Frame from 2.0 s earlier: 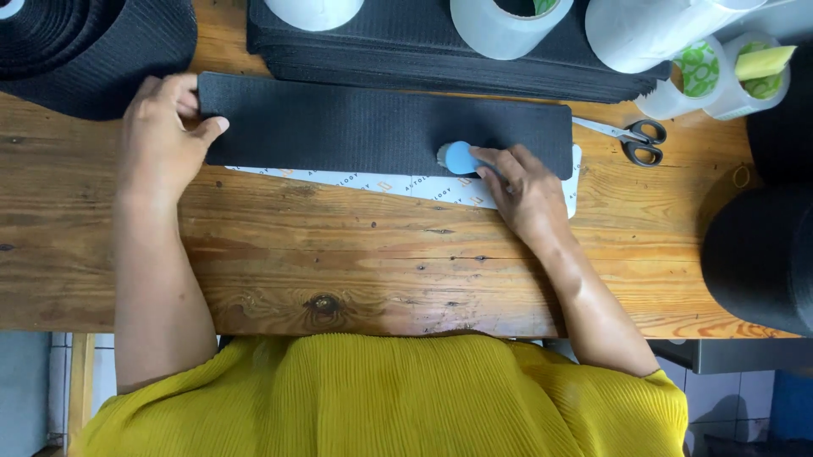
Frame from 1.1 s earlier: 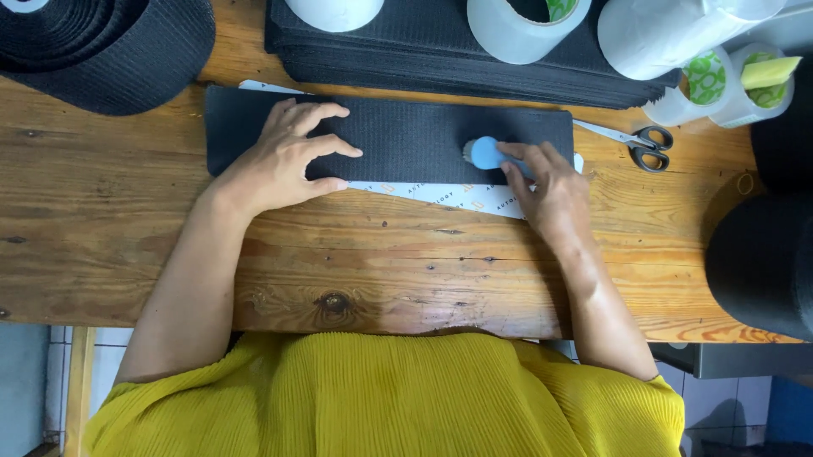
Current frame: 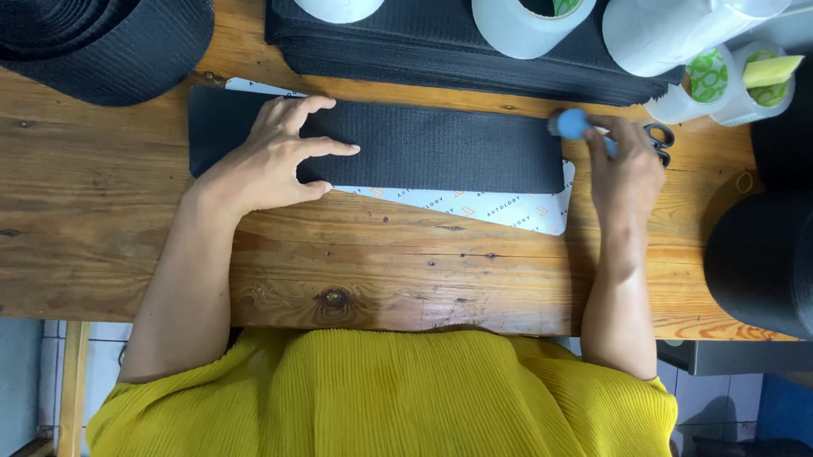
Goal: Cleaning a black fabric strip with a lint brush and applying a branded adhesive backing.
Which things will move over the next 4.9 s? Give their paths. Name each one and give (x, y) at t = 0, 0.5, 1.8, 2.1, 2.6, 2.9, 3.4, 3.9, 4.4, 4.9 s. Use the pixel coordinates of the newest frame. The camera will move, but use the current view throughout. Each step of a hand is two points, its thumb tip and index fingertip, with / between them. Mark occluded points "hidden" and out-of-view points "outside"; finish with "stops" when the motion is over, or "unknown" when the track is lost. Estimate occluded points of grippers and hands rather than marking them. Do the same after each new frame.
black fabric strip: (376, 146) (373, 146) (415, 159) (415, 161) (417, 160) (416, 155) (419, 157) (418, 158) (406, 151) (408, 152)
blue lint brush: (584, 128) (577, 169) (479, 150) (503, 136) (480, 154) (520, 126) (485, 147) (474, 164) (534, 124) (601, 130)
left hand: (321, 187)/(349, 157) (329, 184)/(350, 155) (372, 198)/(388, 167) (373, 196)/(391, 166) (374, 196)/(393, 166) (374, 195)/(394, 166) (374, 196)/(393, 168) (372, 197)/(392, 167) (358, 193)/(379, 159) (357, 189)/(384, 154)
right hand: (586, 130)/(590, 122) (587, 144)/(599, 165) (485, 153)/(494, 140) (504, 146)/(511, 130) (488, 159)/(495, 143) (520, 138)/(527, 123) (488, 157)/(493, 139) (482, 160)/(490, 146) (542, 128)/(549, 117) (607, 126)/(614, 130)

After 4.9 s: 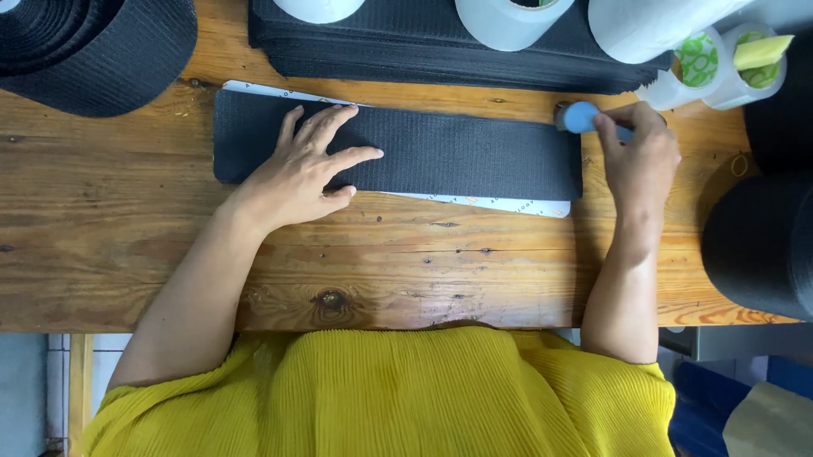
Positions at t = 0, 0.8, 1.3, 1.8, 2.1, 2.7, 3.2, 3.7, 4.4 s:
black fabric strip: (398, 151) (397, 150) (401, 151) (406, 146) (410, 139) (415, 165) (424, 172) (422, 171) (432, 180)
blue lint brush: (592, 121) (597, 157) (573, 132) (437, 105) (426, 104) (423, 104) (409, 113) (436, 104) (409, 108)
left hand: (349, 191)/(374, 154) (347, 188)/(377, 154) (352, 188)/(375, 148) (353, 181)/(367, 144) (348, 176)/(364, 144) (338, 185)/(337, 123) (341, 191)/(339, 133) (346, 195)/(342, 123) (359, 208)/(347, 114)
right hand: (598, 116)/(605, 120) (595, 154)/(604, 154) (582, 131)/(586, 124) (440, 113)/(445, 97) (436, 115)/(436, 98) (432, 117)/(427, 100) (422, 127)/(416, 109) (446, 121)/(440, 105) (414, 127)/(415, 116)

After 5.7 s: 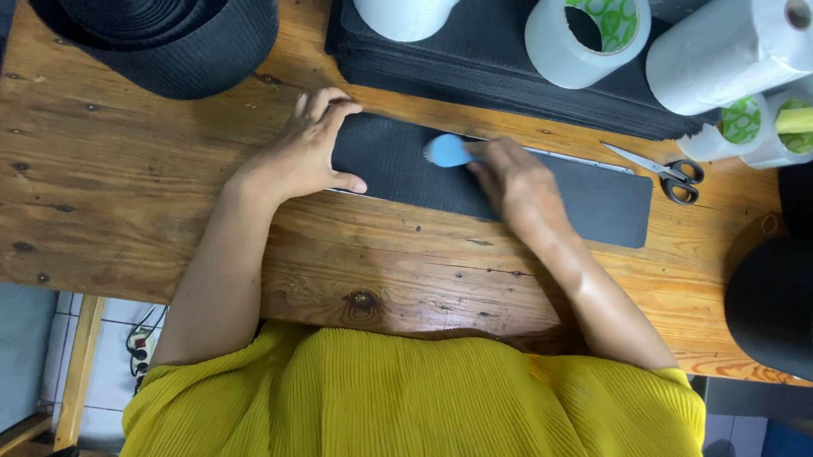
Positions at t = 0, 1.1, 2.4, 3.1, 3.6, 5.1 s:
black fabric strip: (466, 176) (443, 155) (462, 157) (516, 128) (509, 129) (490, 163)
blue lint brush: (460, 152) (661, 163) outside stops
left hand: (363, 193)/(356, 111) (354, 189)/(374, 127) (386, 188)/(393, 125) (391, 105)/(395, 106) (364, 130)/(372, 118) (327, 150)/(285, 79)
right hand: (473, 163)/(472, 149) (626, 162)/(630, 163) (557, 193)/(592, 139) (653, 171)/(667, 170) (653, 169)/(659, 162) (652, 175)/(663, 146)

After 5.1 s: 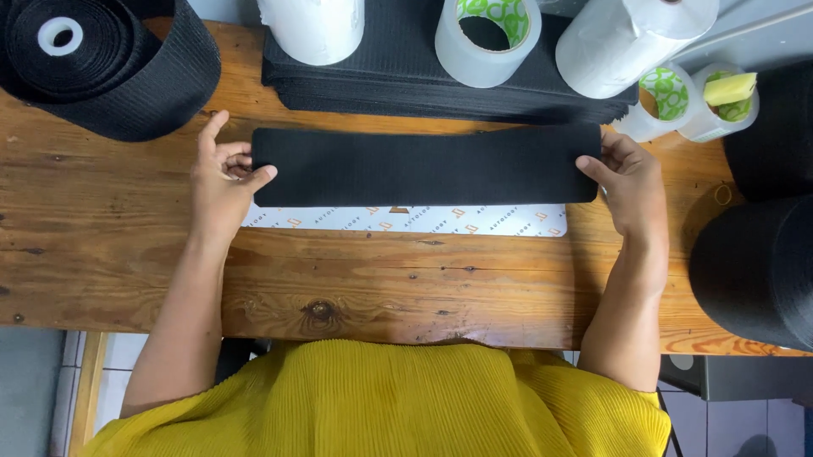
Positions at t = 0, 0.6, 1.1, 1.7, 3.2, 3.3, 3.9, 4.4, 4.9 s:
black fabric strip: (426, 168) (421, 159) (445, 136) (471, 156) (434, 152) (432, 151) (415, 152) stops
clear tape roll with green core: (486, 34) (486, 34) (486, 34) (498, 39) (453, 213) (449, 214) (426, 219) stops
left hand: (274, 174)/(226, 114) (244, 142)/(237, 127) (266, 99)/(239, 53) (500, 75)/(504, 15) (452, 253)/(454, 247) (448, 253)/(451, 247) (412, 211)/(415, 188) (370, 185)/(379, 145) (369, 187)/(377, 146)
right hand: (579, 160)/(586, 132) (597, 154)/(610, 146) (626, 146)/(632, 141) (633, 153)/(638, 148) (590, 146)/(591, 134) (589, 145)/(591, 133) (593, 145)/(618, 114) (603, 66)/(718, 10) (595, 38)/(668, 2)

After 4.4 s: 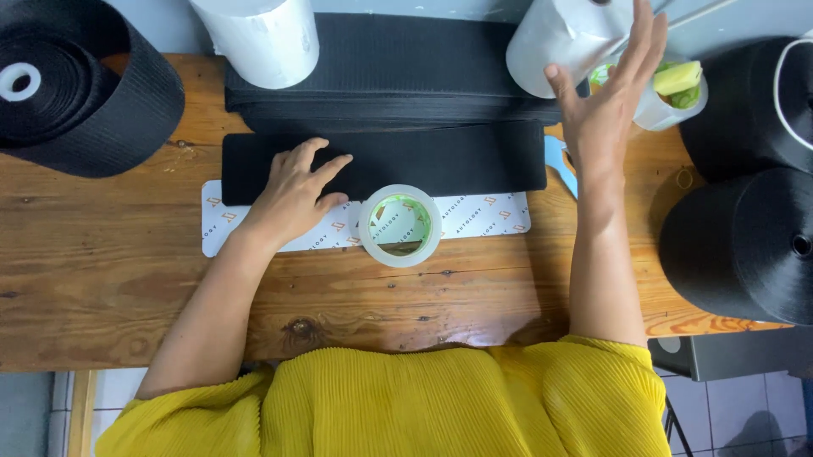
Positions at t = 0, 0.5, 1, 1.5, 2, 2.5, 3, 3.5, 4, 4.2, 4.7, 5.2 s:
clear tape roll with green core: (399, 226) (399, 226) (399, 226) (399, 226) (399, 226) (399, 226) (399, 222) (387, 227) (400, 224) (399, 223) (400, 223) (390, 249)
white plastic film roll: (565, 38) (567, 31) (590, 30) (606, 117) (553, 218) (569, 211) stops
left hand: (342, 198)/(348, 158) (342, 199)/(345, 159) (349, 189)/(347, 151) (368, 139)/(376, 106) (366, 150)/(376, 128) (356, 147)/(367, 130) (349, 146)/(358, 144) (329, 129)/(342, 126) (332, 191)/(337, 156) (334, 205)/(335, 152) (337, 179)/(328, 175) (329, 137)/(317, 142)
right hand: (546, 66)/(640, 6) (532, 40)/(593, 2) (562, 41)/(623, 10) (578, 169)/(647, 124) (527, 251)/(577, 217) (542, 252)/(594, 220) (420, 262)/(419, 236) (423, 247)/(413, 217) (427, 265)/(419, 247) (424, 264)/(418, 247) (423, 261)/(418, 242) (421, 290)/(408, 259)

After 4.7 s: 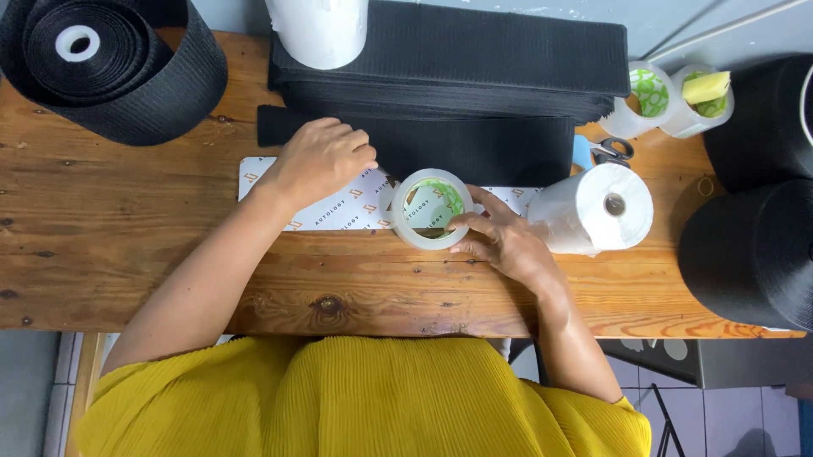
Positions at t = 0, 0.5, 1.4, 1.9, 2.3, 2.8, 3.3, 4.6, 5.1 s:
black fabric strip: (417, 145) (419, 134) (424, 108) (444, 33) (468, 32) (466, 39) (464, 38) (462, 38) (452, 40)
clear tape roll with green core: (431, 209) (421, 234) stops
white plastic film roll: (592, 209) (592, 209) (592, 209) (592, 209) (592, 209) (592, 209) (592, 209) (591, 209) (604, 196)
left hand: (372, 163)/(363, 158) (374, 119)/(363, 122) (312, 79)/(325, 101) outside unknown
right hand: (454, 247)/(449, 229) (452, 273)/(441, 243) (517, 146)/(512, 135) (567, 62)/(555, 55) (549, 87)/(545, 66) (516, 87)/(510, 68) (507, 88)/(501, 70) (575, 260)/(621, 204) (584, 223)/(635, 203)

